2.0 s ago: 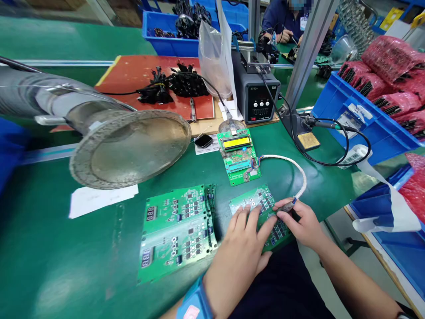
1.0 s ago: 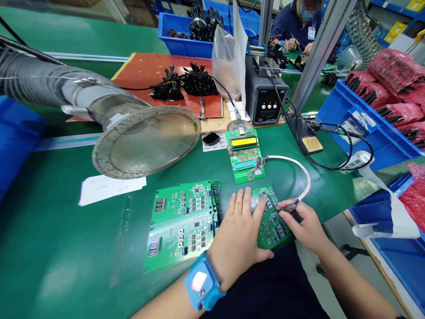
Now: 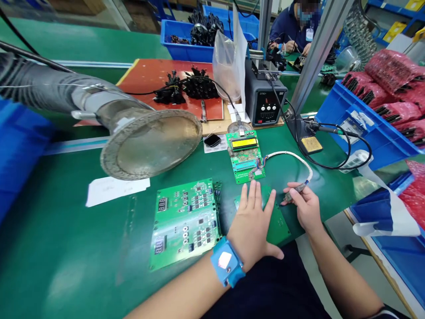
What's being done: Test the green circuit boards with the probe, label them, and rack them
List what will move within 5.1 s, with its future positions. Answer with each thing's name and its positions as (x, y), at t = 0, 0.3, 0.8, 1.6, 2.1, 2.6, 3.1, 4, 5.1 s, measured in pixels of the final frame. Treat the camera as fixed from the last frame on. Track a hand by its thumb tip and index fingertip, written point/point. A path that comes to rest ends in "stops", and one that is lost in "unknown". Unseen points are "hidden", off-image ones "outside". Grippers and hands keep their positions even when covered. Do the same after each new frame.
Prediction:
test probe with white cable: (294, 192) (298, 197) (293, 197) (276, 185) (272, 187) (273, 186) (273, 186) (273, 186) (288, 210)
green circuit board: (267, 220) (275, 210) (266, 224) stops
left hand: (283, 258)/(276, 193) (284, 250)/(279, 181) (275, 250)/(251, 202) (273, 239)/(268, 209) (270, 239)/(278, 235) (276, 242)/(277, 244) (277, 245)/(276, 243) (279, 244)/(266, 211) (276, 242)/(266, 211)
right hand: (291, 190)/(288, 186) (294, 195)/(290, 191) (290, 196)/(286, 192) (268, 190)/(265, 183) (265, 192)/(261, 188) (266, 192)/(262, 187) (266, 192)/(263, 187) (266, 192)/(263, 187) (281, 214)/(276, 211)

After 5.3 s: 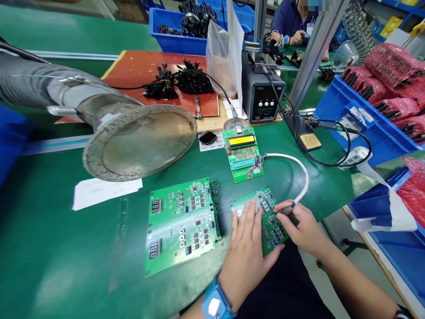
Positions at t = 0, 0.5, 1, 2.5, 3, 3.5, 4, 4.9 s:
test probe with white cable: (287, 210) (287, 210) (288, 210) (287, 209) (284, 182) (278, 182) stops
green circuit board: (262, 222) (262, 223) (263, 222) (263, 222) (232, 227) (184, 225) stops
left hand: (275, 241)/(265, 210) (276, 242)/(264, 210) (276, 248)/(258, 204) (276, 253)/(258, 200) (233, 255)/(234, 188) (224, 242)/(211, 192) (264, 249)/(281, 234) (268, 248)/(278, 238)
right hand: (280, 217)/(275, 211) (279, 217)/(274, 212) (280, 217)/(275, 212) (279, 215)/(275, 213) (277, 187)/(274, 182) (271, 188)/(267, 182) stops

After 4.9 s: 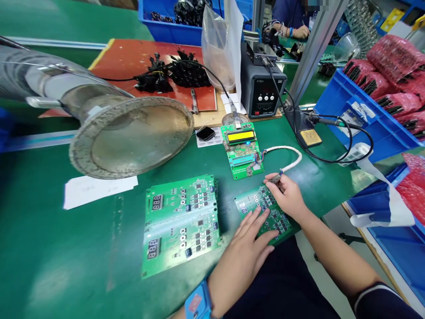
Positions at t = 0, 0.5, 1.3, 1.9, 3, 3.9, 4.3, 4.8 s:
test probe with white cable: (276, 179) (275, 179) (275, 179) (292, 197) (290, 205) stops
left hand: (268, 244)/(278, 234) (265, 244)/(262, 247) (267, 251)/(262, 241) (268, 244)/(270, 214) (269, 243)/(271, 213) (278, 244)/(265, 201) stops
right hand: (268, 184)/(265, 179) (268, 184)/(265, 179) (268, 184)/(265, 180) (283, 199)/(279, 195) (282, 209)/(277, 207) stops

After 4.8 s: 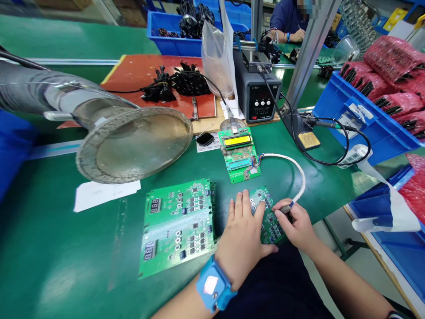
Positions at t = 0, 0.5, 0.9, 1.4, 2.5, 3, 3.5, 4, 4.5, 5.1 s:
test probe with white cable: (286, 208) (297, 205) (295, 202) (313, 203) (275, 187) (274, 186) (274, 186) (274, 187) (274, 187) (279, 188)
green circuit board: (260, 221) (258, 220) (187, 223) (178, 229) stops
green circuit board: hidden hidden (259, 223) (273, 212) (264, 223) stops
left hand: (273, 249)/(262, 205) (266, 257)/(263, 204) (202, 248)/(195, 198) (276, 278)/(264, 223) (267, 246)/(275, 228) (269, 244)/(278, 241) (268, 244)/(275, 241) (267, 246)/(263, 244) (268, 248)/(263, 243) (269, 248)/(264, 238)
right hand: (278, 213)/(274, 211) (295, 202)/(292, 197) (290, 203)/(286, 197) (308, 200)/(300, 195) (267, 192)/(264, 187) (267, 192)/(264, 189) (268, 192)/(264, 188) (267, 192)/(264, 189) (268, 192)/(264, 189) (271, 193)/(269, 189)

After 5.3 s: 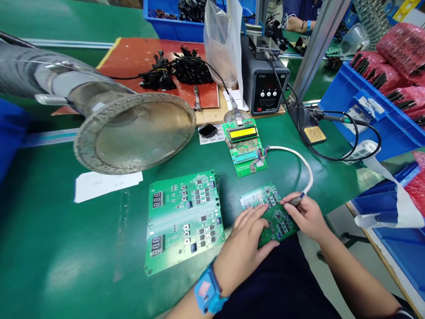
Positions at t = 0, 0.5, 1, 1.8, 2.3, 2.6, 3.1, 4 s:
test probe with white cable: (295, 201) (292, 205) (292, 206) (292, 206) (292, 205) (292, 205) (292, 206) (316, 201)
green circuit board: (268, 216) (266, 216) (266, 217) (267, 217) (266, 217) (266, 217) (266, 217) (194, 228)
stack of green circuit boards: (186, 224) (186, 224) (186, 224) (186, 224) (186, 224) (186, 224) (186, 224) (205, 225)
left hand: (273, 241)/(269, 232) (272, 241)/(268, 234) (272, 241)/(268, 237) (275, 245)/(269, 210) (279, 246)/(263, 196) (279, 248)/(263, 196) (277, 249)/(263, 195) (214, 285)/(201, 189)

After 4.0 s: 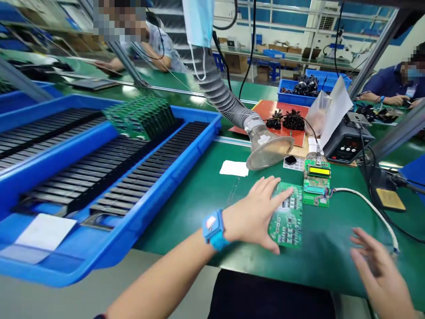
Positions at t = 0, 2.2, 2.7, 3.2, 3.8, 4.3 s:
stack of green circuit boards: (283, 220) (280, 215) (269, 208) (250, 207) (237, 198) (199, 188)
left hand: (284, 263)/(295, 193) (249, 205)/(253, 188) (252, 268)/(253, 241) (258, 256)/(216, 211) (246, 217)/(193, 197) (198, 190)/(195, 181)

